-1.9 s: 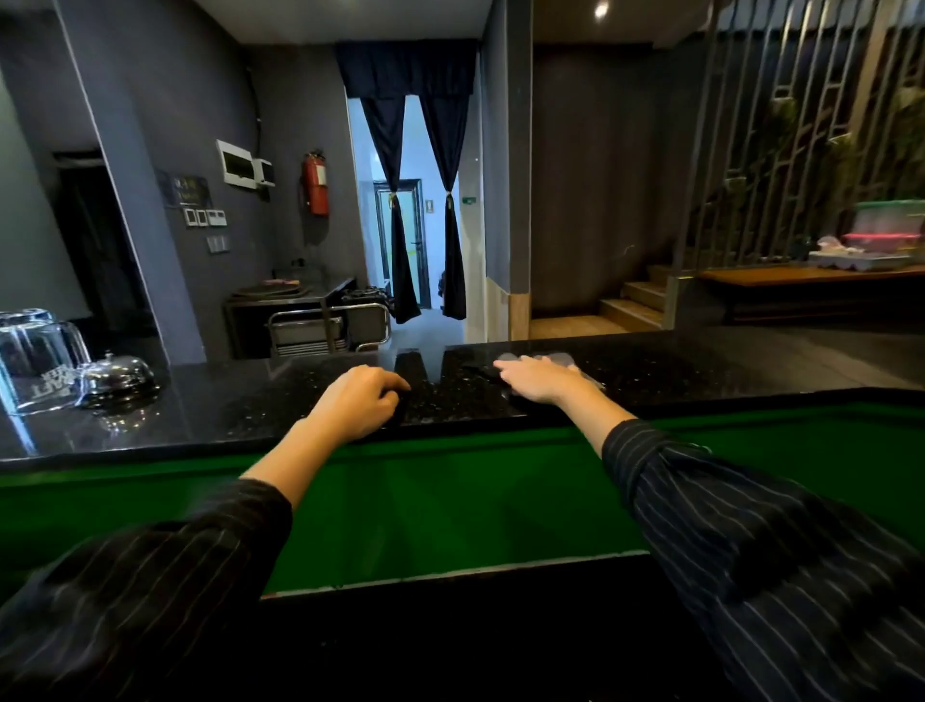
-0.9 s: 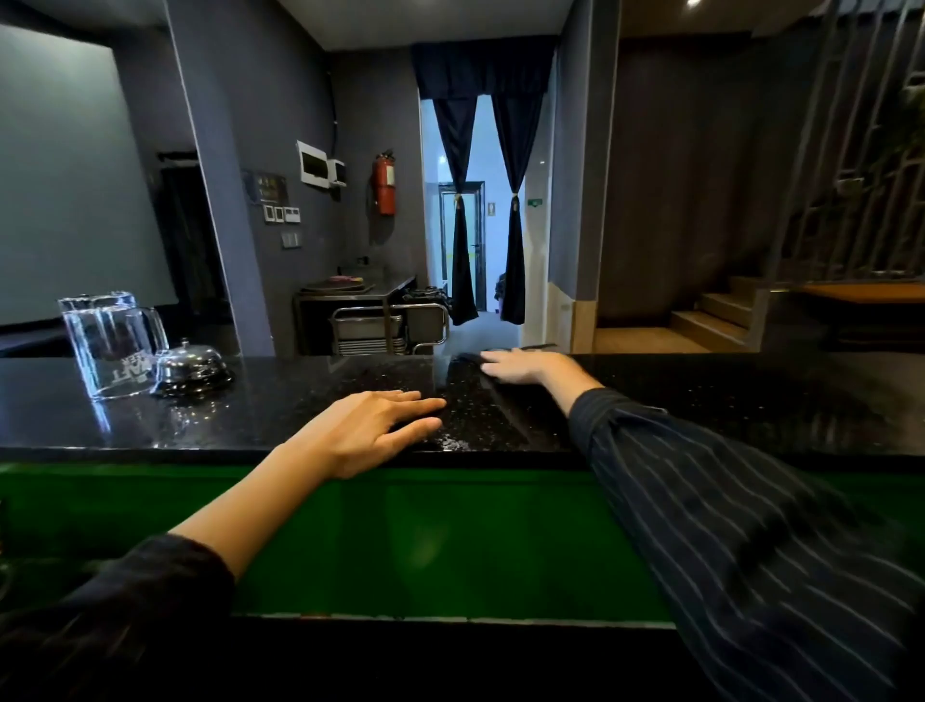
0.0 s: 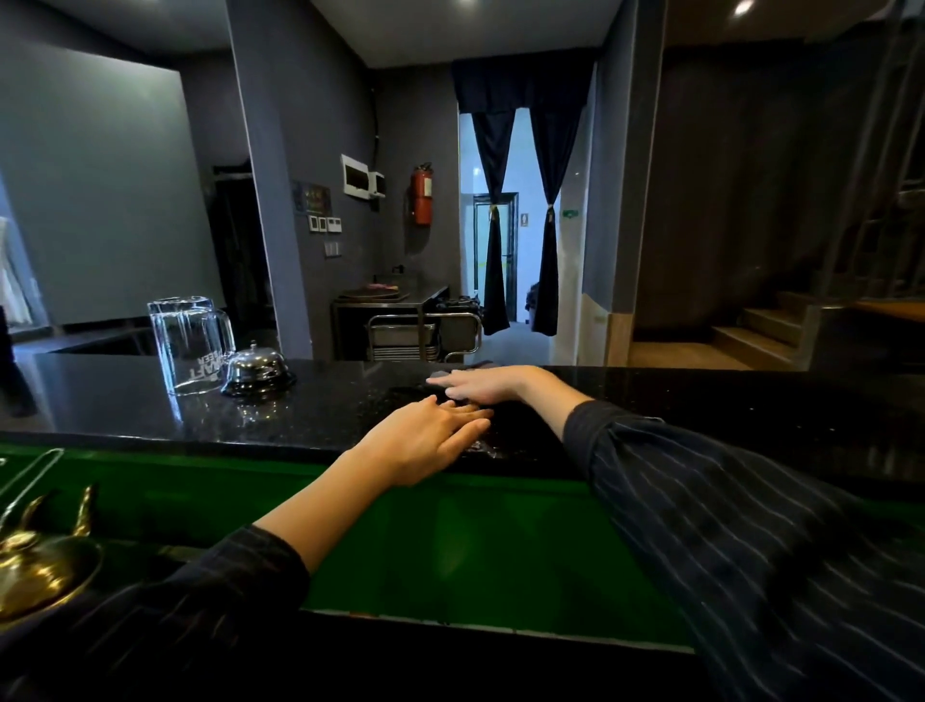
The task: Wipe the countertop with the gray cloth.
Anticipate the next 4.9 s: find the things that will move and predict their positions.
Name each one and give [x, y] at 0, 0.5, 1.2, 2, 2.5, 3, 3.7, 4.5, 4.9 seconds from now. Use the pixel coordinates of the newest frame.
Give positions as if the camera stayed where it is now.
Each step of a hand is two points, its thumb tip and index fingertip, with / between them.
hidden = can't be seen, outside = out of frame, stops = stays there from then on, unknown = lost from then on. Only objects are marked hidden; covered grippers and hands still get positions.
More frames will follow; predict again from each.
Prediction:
gray cloth: [460, 382] [451, 372] [557, 394] [599, 417] [757, 422] [532, 416] [461, 401] [445, 411] [405, 431]
left hand: [482, 424]/[492, 410] [483, 426]/[494, 409] [477, 423]/[493, 415] [472, 422]/[491, 414] [474, 421]/[493, 410] [383, 429]/[407, 417] [335, 465]/[356, 427] [312, 474]/[320, 441] [301, 481]/[315, 448]
right hand: [448, 394]/[433, 383] [445, 380]/[438, 370] [544, 403]/[529, 391] [533, 422]/[522, 403] [705, 422]/[708, 405] [520, 418]/[505, 404] [435, 401]/[430, 392] [392, 414]/[385, 403] [357, 440]/[345, 421]

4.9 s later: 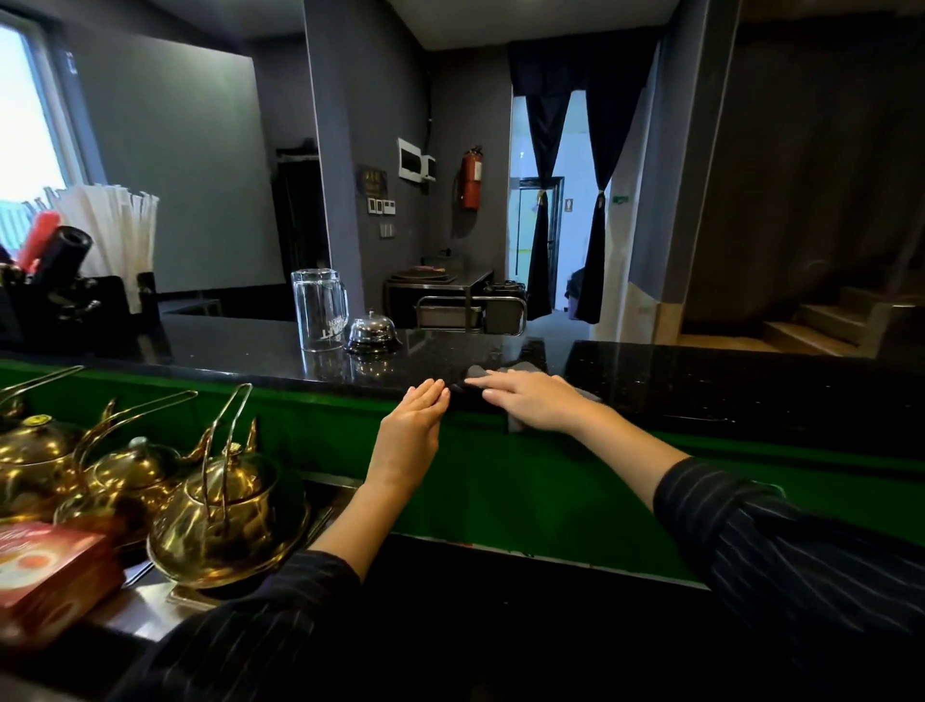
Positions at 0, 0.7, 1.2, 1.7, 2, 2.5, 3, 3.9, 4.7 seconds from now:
gray cloth: [520, 385] [512, 351] [527, 360] [475, 350] [565, 369] [705, 399] [687, 381] [775, 395] [830, 383]
left hand: [432, 421]/[444, 395] [462, 398]/[453, 394] [459, 393]/[453, 402] [452, 396]/[453, 399] [454, 412]/[454, 396] [527, 450]/[531, 377] [536, 460]/[536, 376] [706, 391]/[679, 358] [711, 400]/[686, 387]
right hand: [483, 389]/[467, 375] [501, 348]/[498, 344] [517, 359]/[505, 351] [460, 356]/[455, 348] [550, 371]/[538, 362] [641, 392]/[620, 379] [618, 374]/[623, 364] [701, 394]/[685, 379] [761, 388]/[741, 374]

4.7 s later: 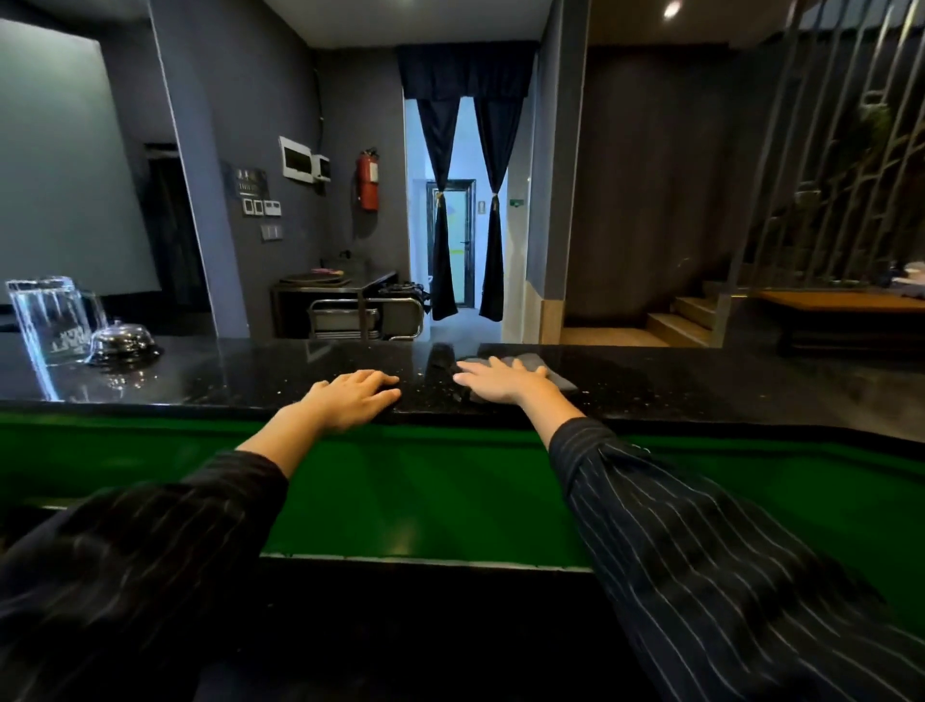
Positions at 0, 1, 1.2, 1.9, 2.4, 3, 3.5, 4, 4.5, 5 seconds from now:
gray cloth: [517, 369] [449, 350] [445, 364] [509, 378] [313, 376] [442, 407] [252, 393] [232, 387] [258, 381] [256, 380]
left hand: [397, 392]/[396, 381] [389, 394]/[399, 375] [387, 395]/[397, 377] [268, 379]/[285, 376] [244, 365]/[253, 367] [159, 466]/[164, 394] [136, 456]/[163, 384] [197, 378]/[189, 364] [194, 379]/[216, 365] [181, 389]/[212, 363]
right hand: [453, 378]/[459, 365] [398, 353]/[411, 343] [399, 367]/[408, 364] [446, 364]/[472, 361] [250, 380]/[268, 365] [393, 378]/[408, 402] [198, 432]/[200, 383] [213, 387]/[198, 354] [251, 403]/[244, 359] [255, 373]/[267, 355]

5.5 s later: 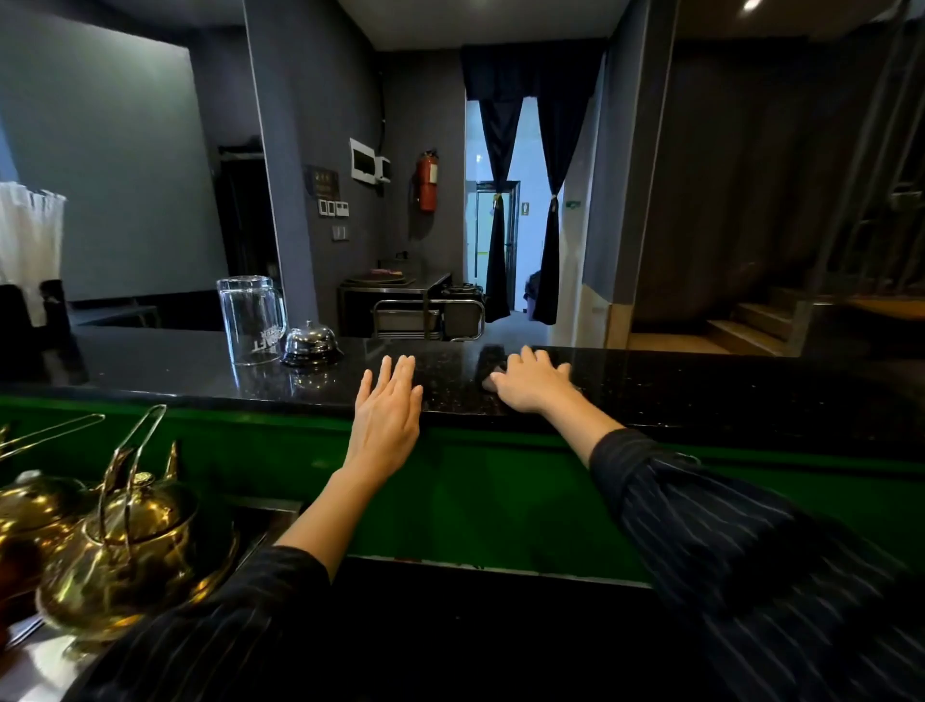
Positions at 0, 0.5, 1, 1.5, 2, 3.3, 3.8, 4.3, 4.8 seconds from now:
gray cloth: [517, 376] [503, 383] [608, 398] [765, 390] [787, 380] [671, 357] [760, 391] [865, 414] [509, 376]
left hand: [414, 385]/[405, 353] [398, 400]/[391, 347] [574, 406]/[560, 380] [605, 402]/[583, 394] [666, 388]/[646, 374] [662, 388]/[642, 376] [666, 385]/[650, 378] [557, 381]/[557, 382] [434, 364]/[447, 362]
right hand: [500, 371]/[517, 363] [477, 378]/[475, 360] [589, 395]/[577, 373] [725, 391]/[742, 381] [774, 368]/[765, 357] [661, 361]/[650, 360] [728, 381]/[720, 369] [816, 394]/[839, 388] [471, 369]/[484, 357]

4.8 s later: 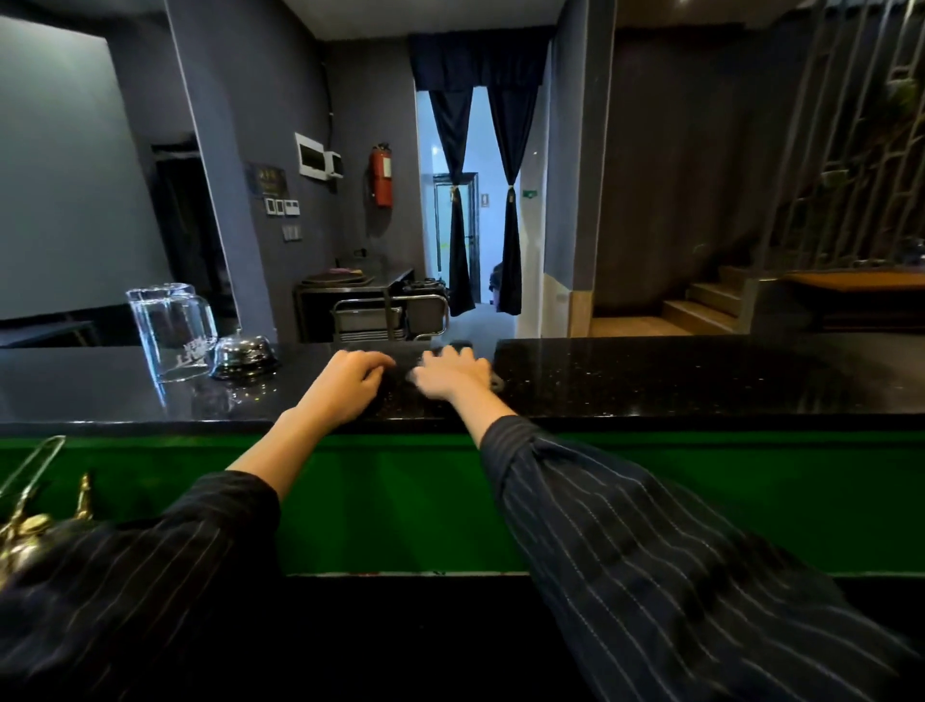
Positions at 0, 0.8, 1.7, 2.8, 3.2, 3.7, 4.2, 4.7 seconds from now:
gray cloth: [457, 373] [458, 342] [305, 362] [226, 394] [209, 405] [182, 399] [225, 409] [166, 406]
left hand: [374, 368]/[389, 364] [321, 375]/[347, 332] [240, 380]/[263, 334] [172, 472]/[160, 380] [149, 476]/[127, 382] [158, 477]/[145, 385] [163, 475]/[138, 398] [162, 481]/[132, 409]
right hand: [415, 370]/[431, 356] [430, 350]/[454, 338] [300, 374]/[304, 357] [218, 398]/[211, 393] [211, 408]/[193, 397] [168, 400]/[165, 394] [224, 416]/[205, 398] [167, 404]/[154, 397]

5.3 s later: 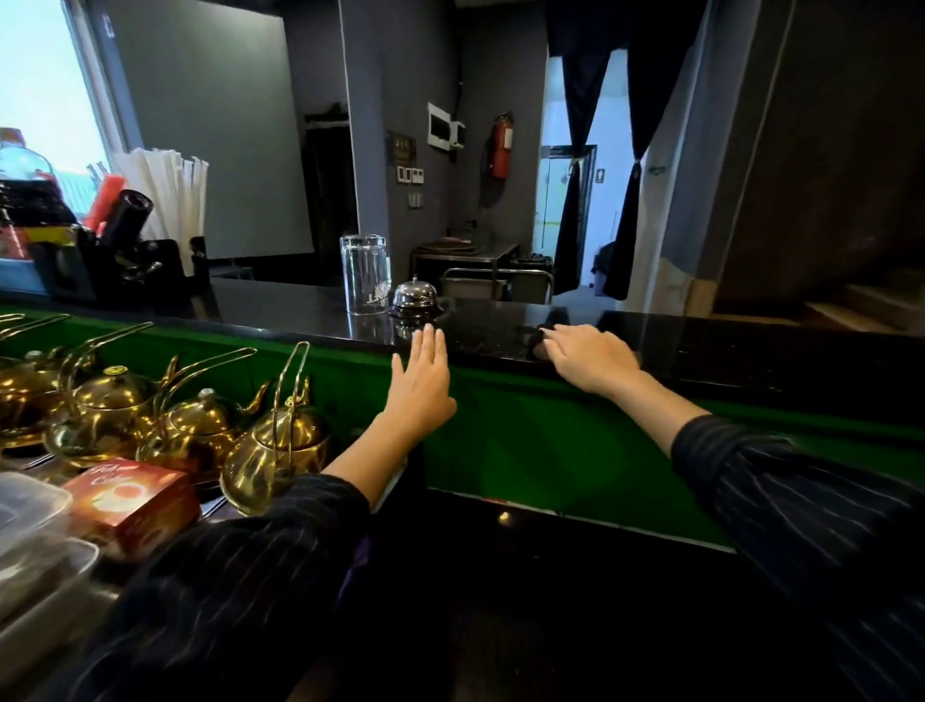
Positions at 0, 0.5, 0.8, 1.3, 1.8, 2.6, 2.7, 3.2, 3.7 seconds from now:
gray cloth: [561, 347] [643, 364] [815, 383] [870, 447] [601, 528] [397, 334] [392, 322] [395, 325] [401, 325]
left hand: [439, 398]/[435, 328] [554, 404]/[548, 329] [642, 419]/[638, 337] [803, 477]/[773, 504] [608, 514]/[626, 503] [366, 326]/[358, 302] [353, 312]/[353, 292] [352, 319]/[379, 299] [364, 330]/[379, 324]
right hand: [550, 338]/[543, 330] [605, 353]/[599, 346] [779, 362]/[756, 358] [899, 434]/[858, 429] [609, 505]/[612, 470] [437, 325]/[441, 310] [423, 315]/[426, 299] [426, 315]/[437, 304] [452, 331]/[417, 321]

